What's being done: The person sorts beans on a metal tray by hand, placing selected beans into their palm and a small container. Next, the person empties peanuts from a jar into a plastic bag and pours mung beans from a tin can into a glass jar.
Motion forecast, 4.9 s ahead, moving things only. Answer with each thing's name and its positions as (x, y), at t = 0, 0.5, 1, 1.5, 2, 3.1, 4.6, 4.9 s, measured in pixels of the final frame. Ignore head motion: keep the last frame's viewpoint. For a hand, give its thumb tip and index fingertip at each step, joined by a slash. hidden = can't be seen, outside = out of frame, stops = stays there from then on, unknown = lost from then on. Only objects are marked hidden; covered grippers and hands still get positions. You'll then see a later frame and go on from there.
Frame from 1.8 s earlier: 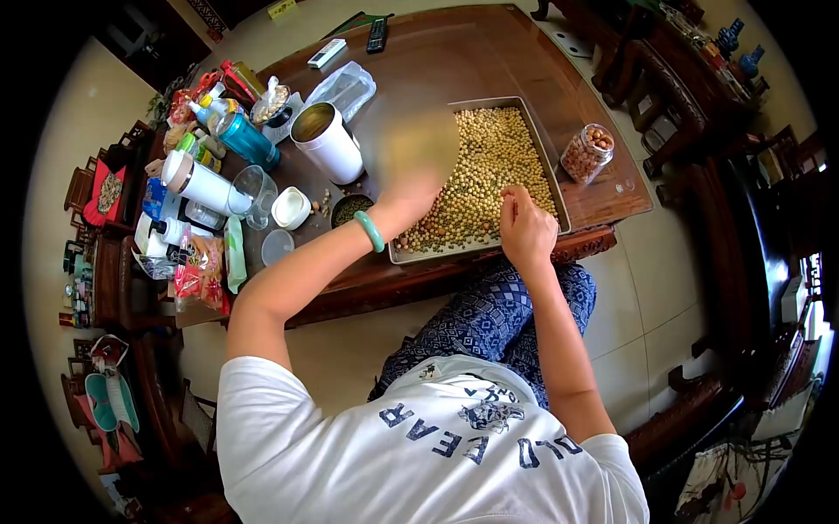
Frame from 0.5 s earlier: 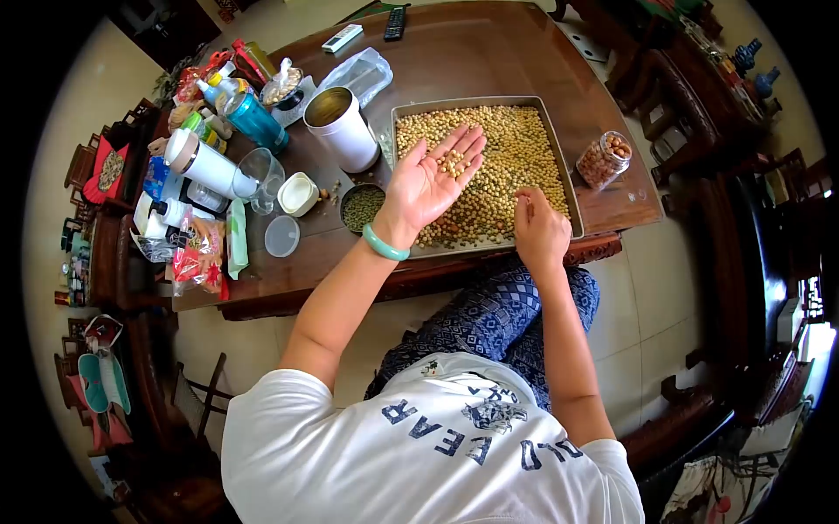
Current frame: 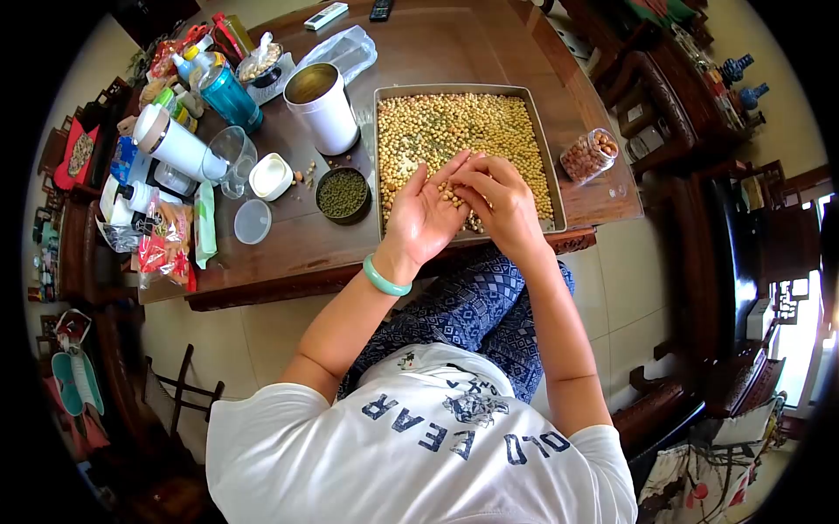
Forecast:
handful of mixed beans: (450, 194) (434, 188) (420, 187) (425, 200) hidden (423, 195) hidden hidden
left hand: (423, 162)/(469, 152) (405, 161)/(449, 149) (397, 163)/(433, 150) (401, 170)/(427, 160) (401, 168)/(437, 158) (396, 169)/(415, 162) (386, 173)/(413, 159) (390, 166)/(427, 153)
right hand: (465, 191)/(463, 175) (442, 181)/(441, 172) (424, 172)/(424, 164) (346, 155)/(348, 148) (350, 178)/(350, 170) (357, 152)/(357, 146) (390, 178)/(390, 167) (350, 176)/(346, 165)

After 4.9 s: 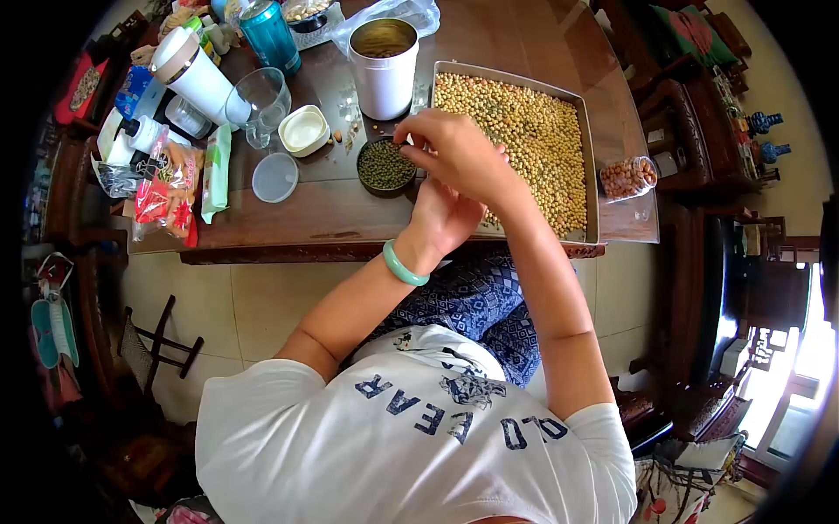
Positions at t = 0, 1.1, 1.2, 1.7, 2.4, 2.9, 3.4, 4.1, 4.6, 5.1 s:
handful of mixed beans: hidden hidden hidden hidden hidden hidden hidden (490, 163) (487, 173) (461, 159)
left hand: (450, 147)/(486, 142) outside outside outside (514, 170)/(516, 147) (519, 161)/(502, 158) (507, 123)/(500, 135) (483, 137)/(504, 132) (474, 149)/(508, 135) (444, 135)/(479, 116)
right hand: (410, 149)/(408, 137) (548, 190)/(548, 185) (549, 190)/(549, 186) (563, 185)/(562, 182) (569, 185)/(564, 184) (567, 185)/(564, 185) (569, 188)/(563, 187) (565, 187)/(561, 186) (530, 189)/(533, 177) (485, 163)/(489, 151)

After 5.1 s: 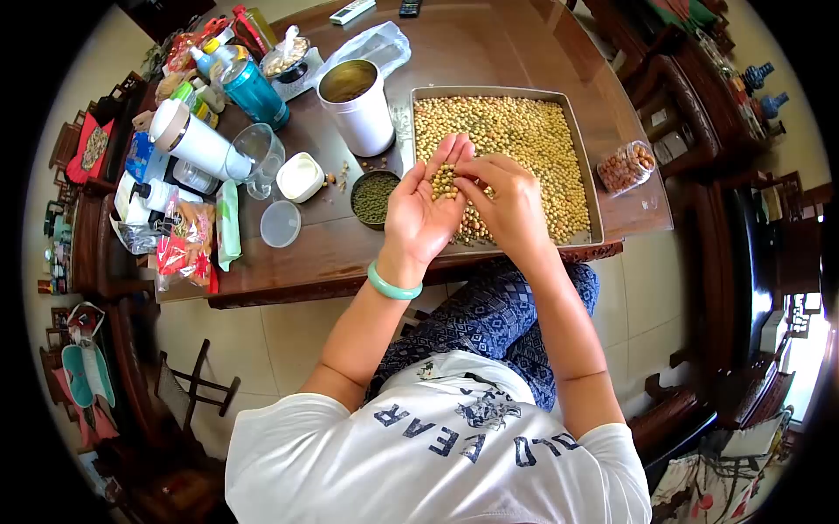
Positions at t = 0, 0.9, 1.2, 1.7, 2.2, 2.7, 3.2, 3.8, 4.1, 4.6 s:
handful of mixed beans: (443, 182) (370, 194) (380, 199) (377, 194) (381, 196) (383, 192) (384, 192) (328, 196) (336, 196) (340, 197)
left hand: (422, 162)/(452, 137) (344, 178)/(373, 154) (353, 176)/(375, 163) (350, 173)/(383, 151) (354, 175)/(389, 150) (355, 176)/(389, 154) (357, 178)/(391, 157) (303, 184)/(325, 158) (312, 185)/(333, 159) (315, 186)/(337, 159)
right hand: (463, 182)/(466, 170) (387, 157)/(388, 147) (373, 191)/(367, 181) (374, 181)/(370, 172) (376, 183)/(372, 171) (385, 172)/(380, 163) (388, 166)/(384, 159) (377, 176)/(375, 173) (379, 179)/(376, 172) (380, 183)/(375, 174)

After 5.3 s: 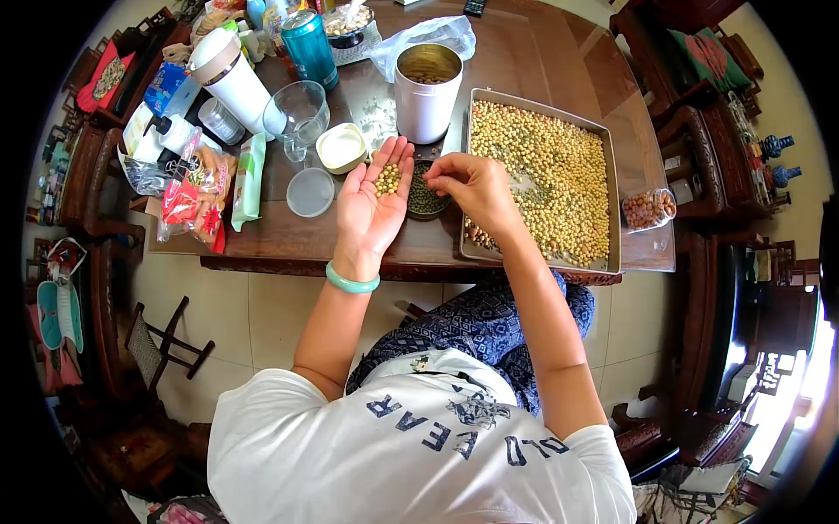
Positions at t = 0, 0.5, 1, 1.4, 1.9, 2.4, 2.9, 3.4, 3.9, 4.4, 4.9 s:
handful of mixed beans: (387, 179) (387, 180) (384, 179) (374, 178) (378, 178) (375, 178) (378, 180) (378, 180) (411, 176) (510, 188) (528, 210)
left hand: (366, 161)/(392, 140) (366, 162)/(392, 141) (360, 162)/(390, 140) (350, 161)/(378, 140) (355, 162)/(383, 140) (353, 161)/(381, 138) (354, 163)/(381, 141) (356, 163)/(384, 142) (388, 156)/(419, 136) (493, 159)/(532, 152) (542, 165)/(576, 165)
right hand: (437, 180)/(433, 175) (441, 176)/(441, 170) (444, 173)/(442, 167) (430, 171)/(426, 163) (424, 187)/(420, 178) (417, 186)/(418, 175) (415, 189)/(416, 179) (424, 173)/(425, 164) (454, 156)/(456, 149) (554, 183)/(524, 156) (552, 193)/(536, 167)

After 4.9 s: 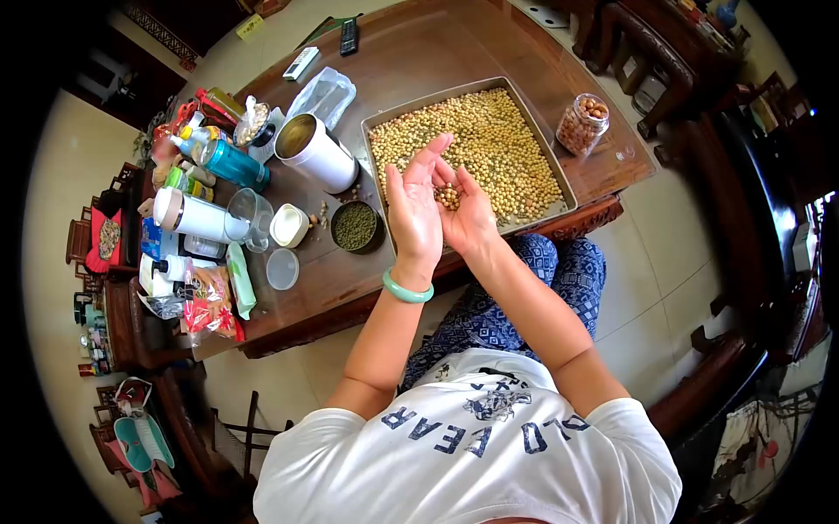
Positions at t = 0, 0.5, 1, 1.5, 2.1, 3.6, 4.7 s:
handful of mixed beans: (447, 198) (457, 196) (459, 194) (463, 196) (465, 196) (455, 195) (452, 200)
left hand: (394, 162)/(441, 137) (456, 207)/(458, 183) (462, 207)/(464, 185) (462, 201)/(464, 187) (460, 188)/(464, 184) (432, 199)/(439, 176) (434, 194)/(438, 188)
right hand: (463, 169)/(432, 157) (472, 164)/(432, 148) (473, 164)/(432, 149) (471, 163)/(432, 149) (473, 166)/(434, 151) (469, 164)/(427, 152) (459, 171)/(438, 174)

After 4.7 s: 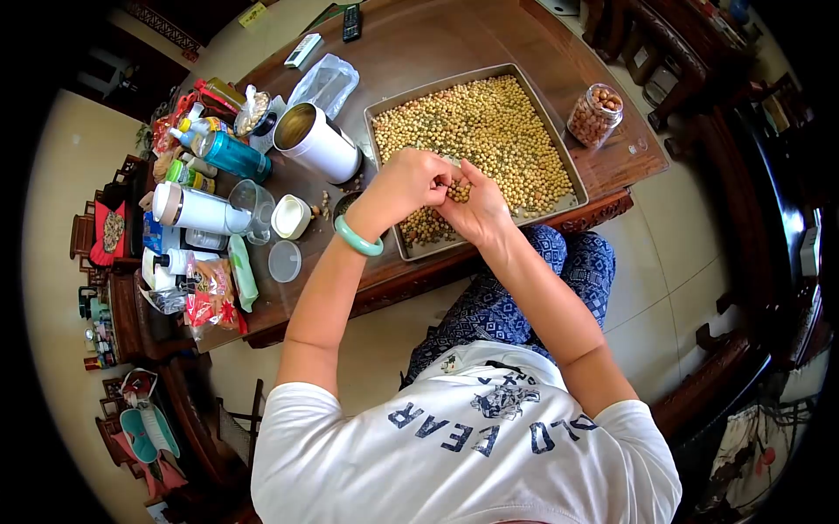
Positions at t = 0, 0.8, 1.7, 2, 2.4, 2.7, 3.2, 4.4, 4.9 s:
left hand: (440, 186)/(444, 179) (351, 207)/(351, 199) (346, 216)/(342, 210) (287, 145)/(282, 143) (388, 168)/(390, 148) (437, 198)/(443, 178) (433, 198)/(433, 189) (457, 207)/(462, 181) (459, 196)/(461, 183)
right hand: (466, 161)/(444, 164) (461, 159)/(421, 152) stops

